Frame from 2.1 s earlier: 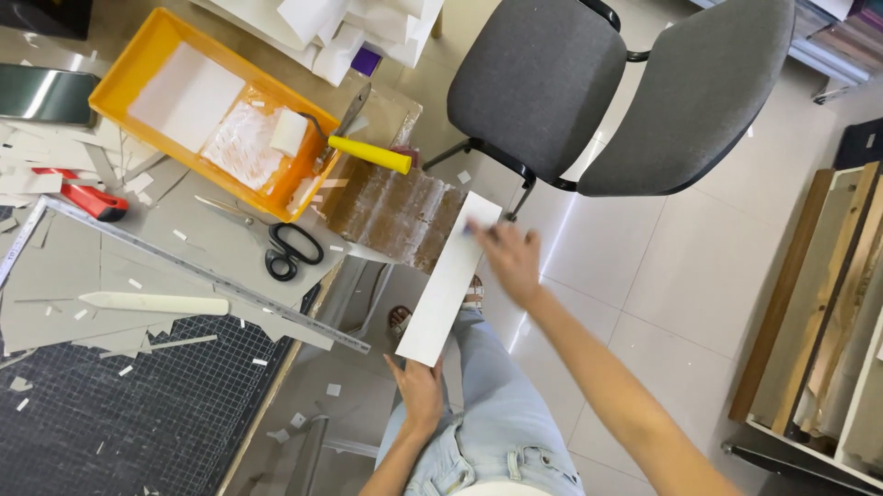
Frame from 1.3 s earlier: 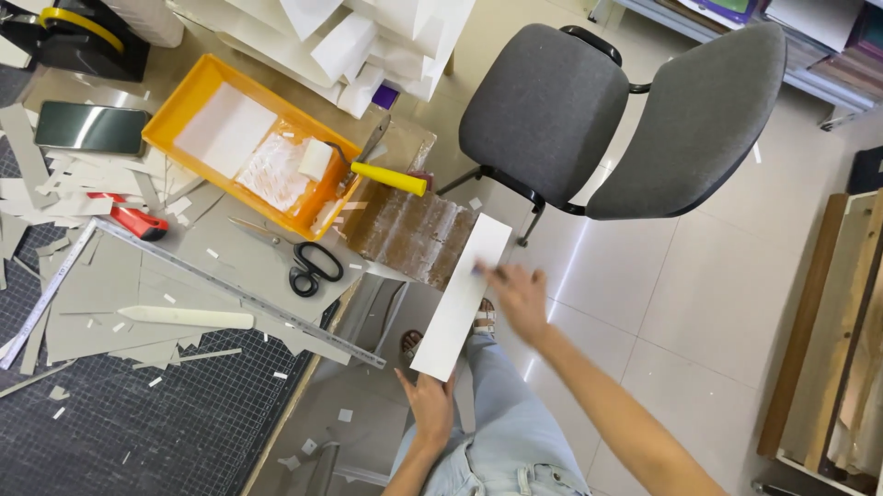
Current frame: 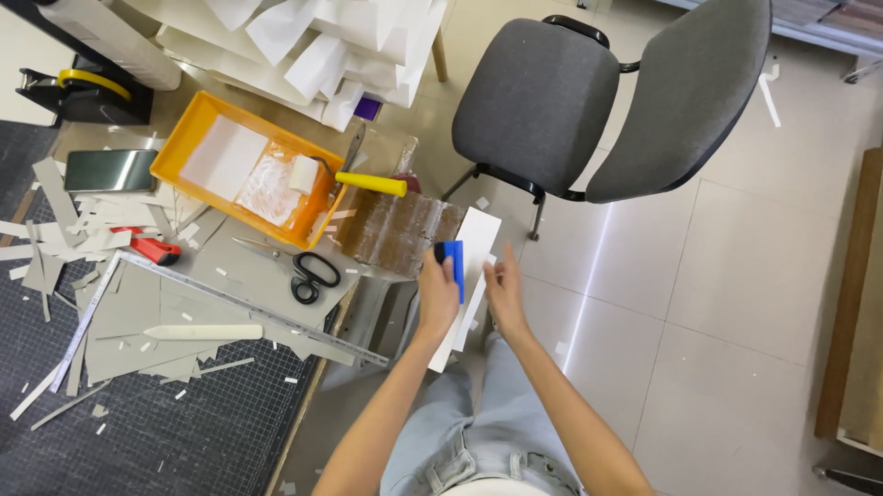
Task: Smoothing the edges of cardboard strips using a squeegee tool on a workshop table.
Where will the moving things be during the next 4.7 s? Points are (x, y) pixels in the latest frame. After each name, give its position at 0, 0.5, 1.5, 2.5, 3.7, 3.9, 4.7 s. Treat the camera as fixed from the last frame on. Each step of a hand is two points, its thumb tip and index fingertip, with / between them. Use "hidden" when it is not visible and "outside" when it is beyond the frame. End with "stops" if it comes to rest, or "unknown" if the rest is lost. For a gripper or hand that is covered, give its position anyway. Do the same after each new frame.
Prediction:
white paper-covered cardboard piece: (465, 289) (461, 294) (467, 291) (467, 272) (477, 245) (483, 232) (482, 216)
blue and black squeegee: (451, 269) (488, 219) (465, 228) (448, 279) (462, 225) (466, 225) (449, 279)
left hand: (451, 260)/(442, 250) (480, 222)/(496, 197) (468, 242)/(453, 211) (450, 294)/(438, 260) (466, 241)/(447, 207) (469, 240)/(450, 207) (454, 298)/(433, 263)
right hand: (484, 266)/(499, 247) (475, 272)/(490, 249) (473, 274)/(489, 247) (487, 239)/(498, 222) (447, 329)/(470, 262) (455, 316)/(476, 249) (455, 304)/(480, 238)

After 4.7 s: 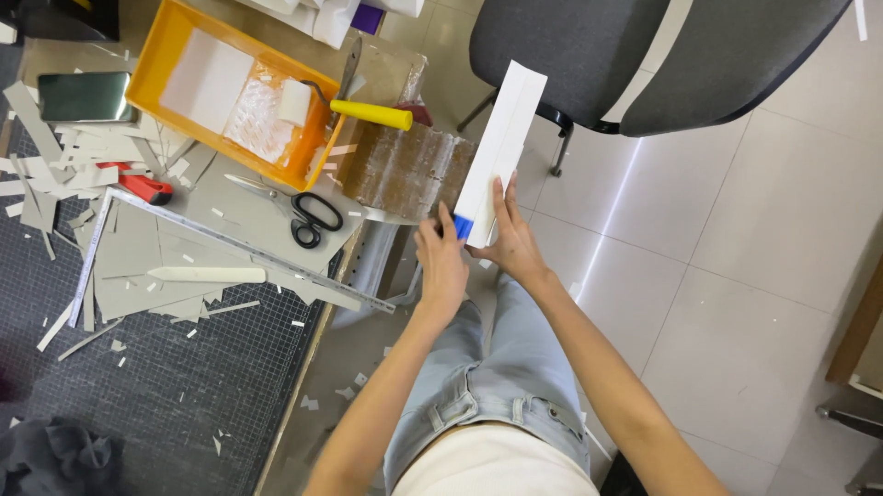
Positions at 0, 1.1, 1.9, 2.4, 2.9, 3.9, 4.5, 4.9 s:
white paper-covered cardboard piece: (499, 154) (495, 164) (494, 161) (494, 160) (492, 161) (469, 237) (468, 241) (490, 174)
blue and black squeegee: (459, 226) (523, 131) (468, 239) (474, 225) (499, 187) (514, 130) (492, 182) (539, 220)
left hand: (464, 247)/(442, 208) (490, 230)/(461, 226) (492, 243)/(459, 228) (491, 241)/(456, 228) (484, 238)/(466, 227) (467, 311)/(444, 295) (466, 313)/(443, 298) (483, 249)/(467, 247)
right hand: (466, 253)/(496, 180) (522, 143)/(516, 116) (475, 241)/(463, 229) (480, 236)/(468, 219) (511, 192)/(496, 176) (522, 145)/(507, 121) (521, 180)/(492, 166) (525, 217)/(546, 206)

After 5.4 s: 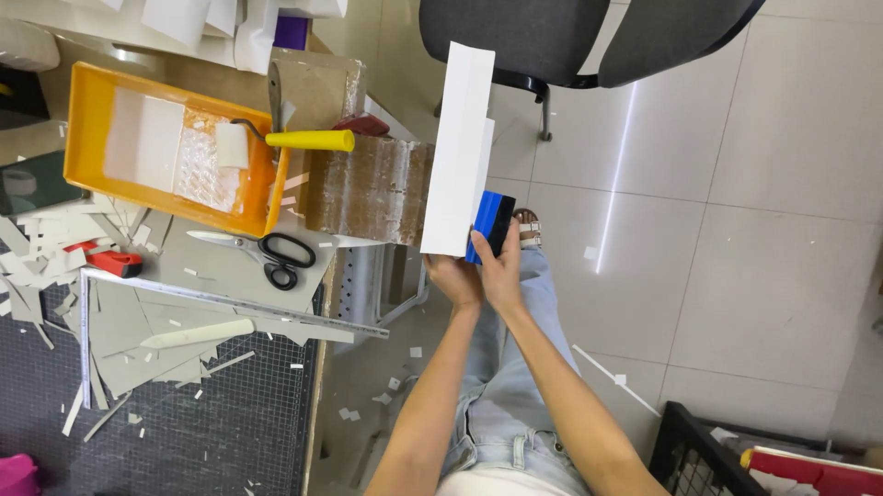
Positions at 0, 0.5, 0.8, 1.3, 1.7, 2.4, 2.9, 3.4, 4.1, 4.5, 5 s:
white paper-covered cardboard piece: (459, 150) (460, 150) (460, 149) (458, 153) (457, 160) (456, 194) (451, 222) (451, 223) stops
blue and black squeegee: (490, 227) (490, 227) (492, 192) (493, 180) (503, 116) (496, 186) (488, 225) (492, 199) (502, 142) (505, 120) (506, 104)
left hand: (461, 240)/(458, 238) (458, 242)/(458, 238) (468, 233)/(454, 234) (472, 227)/(449, 231) (476, 225)/(452, 232) (472, 257)/(450, 260) (459, 287)/(441, 296) (460, 285)/(447, 298) (462, 282)/(451, 295) stops
right hand: (472, 228)/(486, 212) (471, 230)/(487, 211) (480, 200)/(493, 183) (479, 184)/(493, 168) (490, 119)/(505, 105) (479, 192)/(492, 171) (470, 227)/(486, 206) (477, 205)/(496, 184) (486, 148)/(508, 126) (491, 128)/(511, 105) (491, 110)/(511, 86)

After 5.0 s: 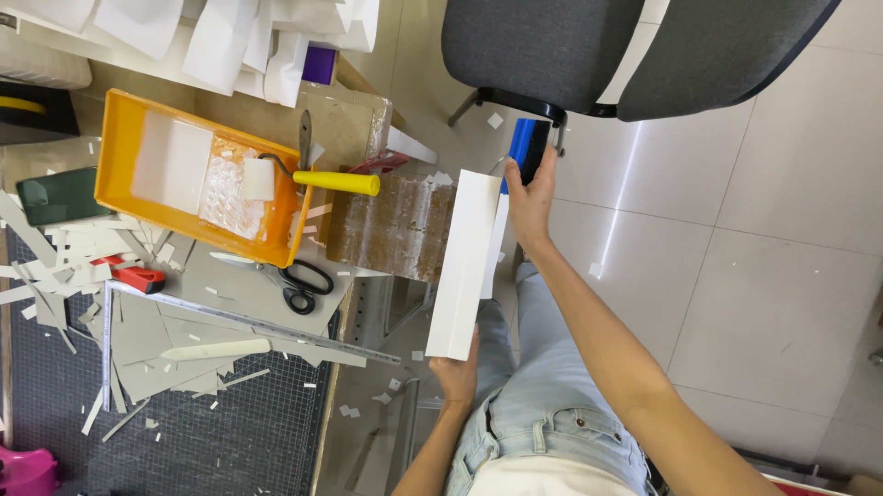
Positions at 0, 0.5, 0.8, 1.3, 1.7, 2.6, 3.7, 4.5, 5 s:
white paper-covered cardboard piece: (465, 266) (465, 266) (465, 267) (466, 268) (469, 235) (475, 189) stops
blue and black squeegee: (524, 154) (515, 144) (521, 140) (512, 184) (538, 190) (499, 292) (462, 228) (464, 280) (463, 268)
left hand: (476, 324)/(464, 333) (478, 325)/(467, 337) (479, 328)/(466, 333) (482, 330)/(463, 325) (482, 301)/(466, 308) (484, 267)/(463, 272) (484, 265)/(461, 263) (479, 267)/(463, 262) (475, 267)/(465, 262)
right hand: (510, 160)/(531, 137) (504, 148)/(519, 126) (526, 137)/(516, 136) (519, 164)/(503, 156) (541, 180)/(538, 174) (502, 293)/(503, 300) (485, 227)/(458, 215) (477, 278)/(457, 265) (474, 268)/(454, 254)

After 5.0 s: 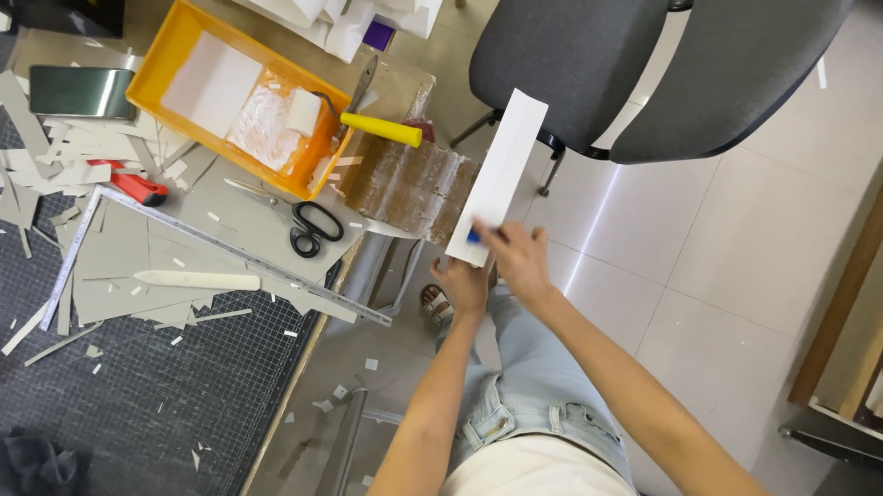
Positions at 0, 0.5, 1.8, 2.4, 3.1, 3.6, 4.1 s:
white paper-covered cardboard piece: (497, 178) (491, 186) (510, 240) (509, 214) (490, 212) stops
blue and black squeegee: (483, 236) (544, 120) hidden (523, 210) (532, 210) (534, 205) (536, 202)
left hand: (479, 252)/(471, 246) (488, 257)/(473, 261) (522, 107)/(510, 97) (532, 224)/(509, 210) (494, 201)/(476, 211) stops
right hand: (492, 237)/(477, 221) (548, 131)/(535, 109) (525, 229)/(526, 223) (510, 203)/(516, 193) (497, 207)/(514, 205) (498, 207)/(520, 198) (498, 203)/(524, 193)

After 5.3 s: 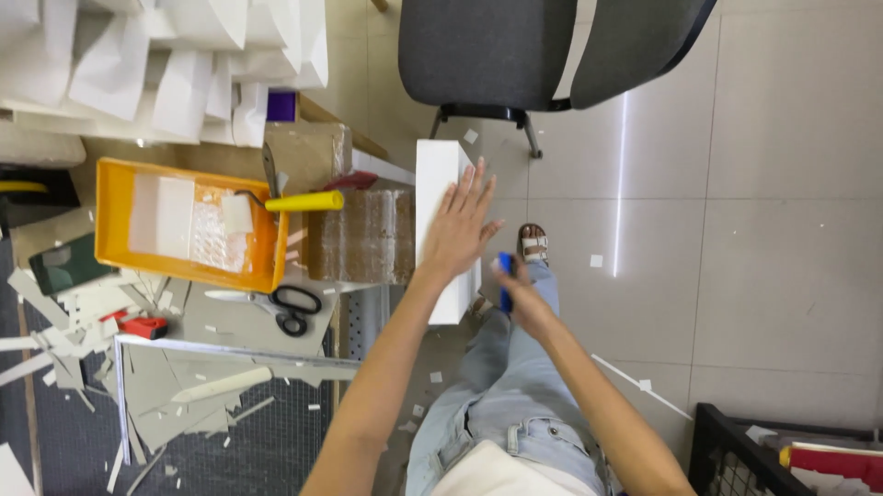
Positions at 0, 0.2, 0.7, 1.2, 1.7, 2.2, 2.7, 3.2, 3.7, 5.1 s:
white paper-covered cardboard piece: (444, 231) (448, 229) (448, 233) (449, 235) (441, 236) (437, 235) (436, 235) (444, 232) (445, 200) (434, 208)
blue and black squeegee: (506, 280) (521, 245) (466, 209) (465, 189) (458, 172) (449, 260) (453, 237) (459, 206) (465, 244) (455, 280)
left hand: (507, 219)/(497, 179) (490, 219)/(481, 180) (445, 238)/(443, 200) (445, 237)/(444, 201) (438, 235)/(436, 200) (432, 243)/(430, 209) (430, 237)/(427, 203) (471, 315)/(462, 281) (471, 286)/(429, 249) (449, 288)/(408, 254)
right hand: (487, 262)/(514, 241) (517, 236)/(534, 212) (457, 225)/(458, 194) (459, 198)/(463, 177) (460, 184)/(446, 163) (460, 262)/(444, 247) (465, 246)/(450, 225) (460, 214)/(450, 186) (473, 245)/(454, 226) (462, 283)/(442, 270)

